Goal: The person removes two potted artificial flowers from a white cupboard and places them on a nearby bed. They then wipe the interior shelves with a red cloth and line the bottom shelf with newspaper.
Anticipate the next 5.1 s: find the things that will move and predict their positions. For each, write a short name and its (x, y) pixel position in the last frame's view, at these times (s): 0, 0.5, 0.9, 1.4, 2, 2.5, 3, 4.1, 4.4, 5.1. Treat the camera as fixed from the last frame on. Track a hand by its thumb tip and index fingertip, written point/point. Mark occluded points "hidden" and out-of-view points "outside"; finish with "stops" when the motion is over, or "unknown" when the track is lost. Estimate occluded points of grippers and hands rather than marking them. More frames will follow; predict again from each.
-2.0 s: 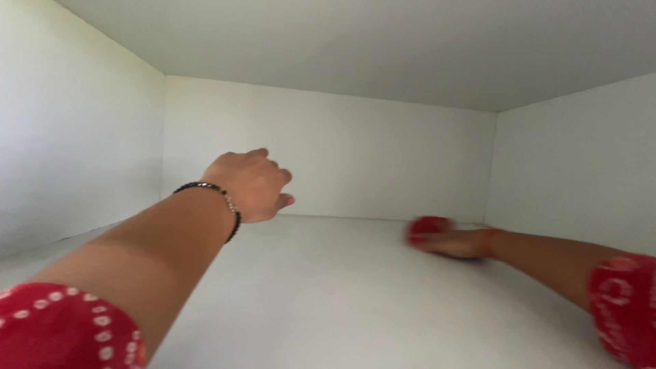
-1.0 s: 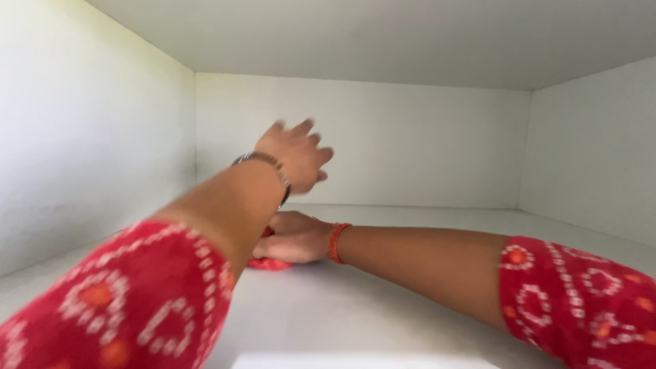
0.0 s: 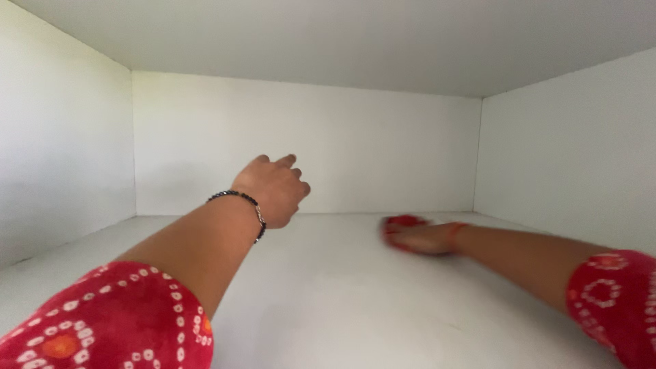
red cloth: (403, 228) (324, 271) (515, 234) (414, 222) (240, 230) (57, 270) (83, 245) outside outside (644, 285)
left hand: (286, 203)/(290, 193) (285, 188)/(298, 184) (276, 200)/(286, 197) (239, 171)/(246, 169) (139, 176)/(145, 176) outside/(5, 165) outside outside (73, 164)/(63, 145) (264, 234)/(237, 225)
right hand: (390, 240)/(389, 231) (341, 305)/(302, 279) (490, 244)/(505, 229) (397, 239)/(392, 234) (221, 255)/(220, 245) outside/(8, 273) (9, 222)/(39, 223) outside outside outside/(644, 292)

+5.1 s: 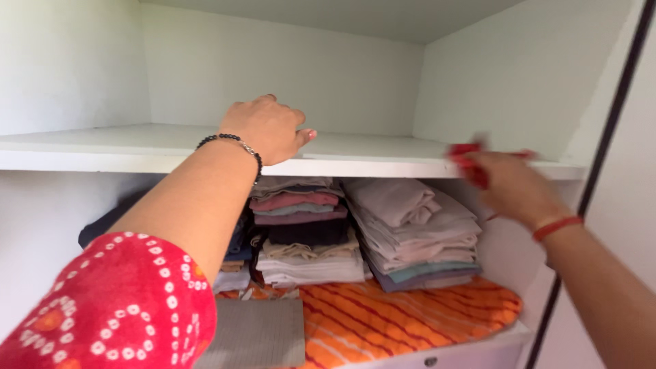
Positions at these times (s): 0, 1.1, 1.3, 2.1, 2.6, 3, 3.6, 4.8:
red cloth: (474, 164) (306, 177) (267, 179) (555, 192) (456, 179) (321, 153) (97, 145) (381, 151)
left hand: (311, 131)/(291, 133) (165, 191)/(155, 155) (143, 189)/(144, 166) (129, 185)/(126, 167) (113, 192)/(91, 189) outside outside (297, 104)/(289, 95)
right hand: (483, 188)/(475, 168) (232, 174)/(243, 140) (208, 201)/(189, 150) (589, 178)/(580, 173) (381, 158)/(396, 188) (241, 146)/(260, 176) (29, 173)/(13, 137) (372, 153)/(364, 145)

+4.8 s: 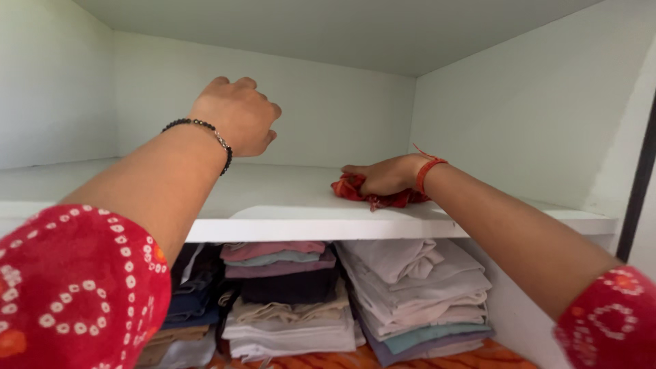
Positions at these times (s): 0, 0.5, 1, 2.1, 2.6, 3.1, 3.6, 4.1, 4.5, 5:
red cloth: (374, 192) (282, 198) (292, 202) (426, 198) (347, 204) (341, 213) (202, 193) (236, 196) (285, 207) (320, 201)
left hand: (268, 134)/(259, 122) (306, 147)/(303, 137) (308, 159)/(314, 155) (335, 203)/(335, 197) (333, 173)/(331, 168) (354, 180)/(348, 176) (228, 196)/(225, 190) (250, 210)/(270, 202) (312, 207)/(309, 204) (291, 169)/(289, 169)
right hand: (364, 195)/(353, 183) (251, 191)/(254, 205) (267, 211)/(252, 209) (412, 203)/(410, 205) (337, 206)/(330, 209) (358, 164)/(347, 173) (365, 185)/(367, 189) (351, 189)/(356, 197) (349, 180)/(354, 186) (302, 197)/(302, 175)

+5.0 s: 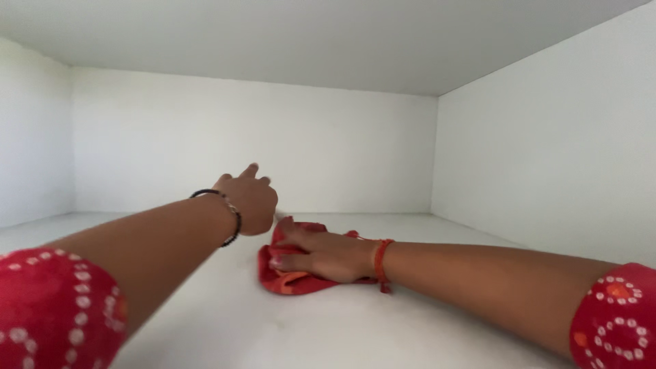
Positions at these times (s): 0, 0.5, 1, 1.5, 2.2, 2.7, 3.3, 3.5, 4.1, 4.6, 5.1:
red cloth: (302, 261) (439, 236) (546, 58) (513, 103) outside (471, 229) (23, 317) outside outside (597, 353) hidden
left hand: (261, 215)/(261, 215) (359, 246)/(354, 233) (351, 177)/(362, 168) (350, 167)/(352, 157) (371, 172)/(376, 154) (286, 187)/(305, 170) outside outside unknown
right hand: (272, 262)/(279, 222) (425, 242)/(423, 248) (489, 111)/(513, 60) (513, 142)/(487, 127) (591, 65)/(637, 42) (428, 213)/(437, 229) outside outside (576, 276)/(602, 324) (527, 328)/(517, 313) unknown

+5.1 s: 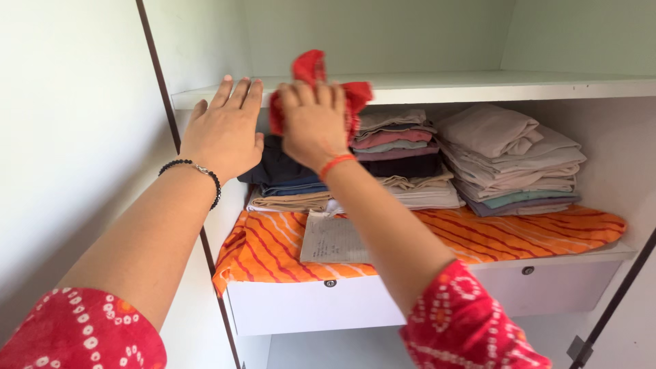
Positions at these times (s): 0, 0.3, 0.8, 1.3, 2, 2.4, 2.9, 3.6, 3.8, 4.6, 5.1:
red cloth: (320, 94) (321, 103) (570, 98) outside (428, 102) (263, 174) (387, 81) (391, 94) (327, 96) (404, 97) (470, 97)
left hand: (256, 138)/(254, 83) (270, 142)/(272, 87) (402, 139)/(416, 85) (414, 127)/(427, 87) (280, 142)/(269, 89) (191, 151)/(199, 100) (222, 145)/(210, 99) (199, 138)/(217, 121) (200, 139)/(218, 120) (197, 140)/(204, 121) (215, 140)/(218, 112)
right hand: (289, 122)/(283, 86) (293, 131)/(288, 95) (538, 124)/(540, 96) (647, 123)/(650, 88) (404, 122)/(406, 91) (271, 162)/(245, 158) (408, 86)/(397, 69) (378, 107)/(393, 103) (317, 111)/(330, 109) (388, 125)/(384, 98) (443, 113)/(451, 93)

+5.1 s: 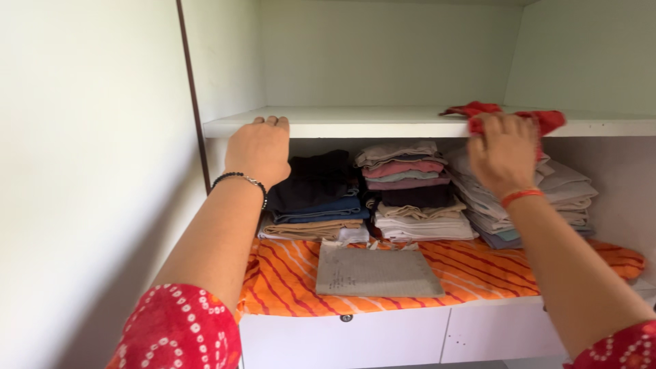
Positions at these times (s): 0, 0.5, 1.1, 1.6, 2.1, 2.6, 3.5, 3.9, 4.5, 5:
red cloth: (502, 121) (339, 139) (516, 117) (413, 124) (310, 131) (301, 151) (440, 110) outside (549, 170) (437, 116)
left hand: (274, 157)/(278, 132) (296, 129)/(285, 130) (292, 118)/(285, 116) (284, 116)/(279, 118) (299, 106)/(296, 107) (291, 92)/(291, 94) (351, 123)/(335, 117) (375, 147)/(373, 104) (344, 172)/(347, 123) (304, 149)/(304, 111)
right hand: (477, 135)/(483, 117) (313, 131)/(316, 138) (466, 116)/(471, 129) (400, 126)/(402, 135) (309, 146)/(304, 148) (282, 151)/(269, 155) (442, 135)/(422, 104) outside (571, 160)/(575, 149) (396, 125)/(420, 92)

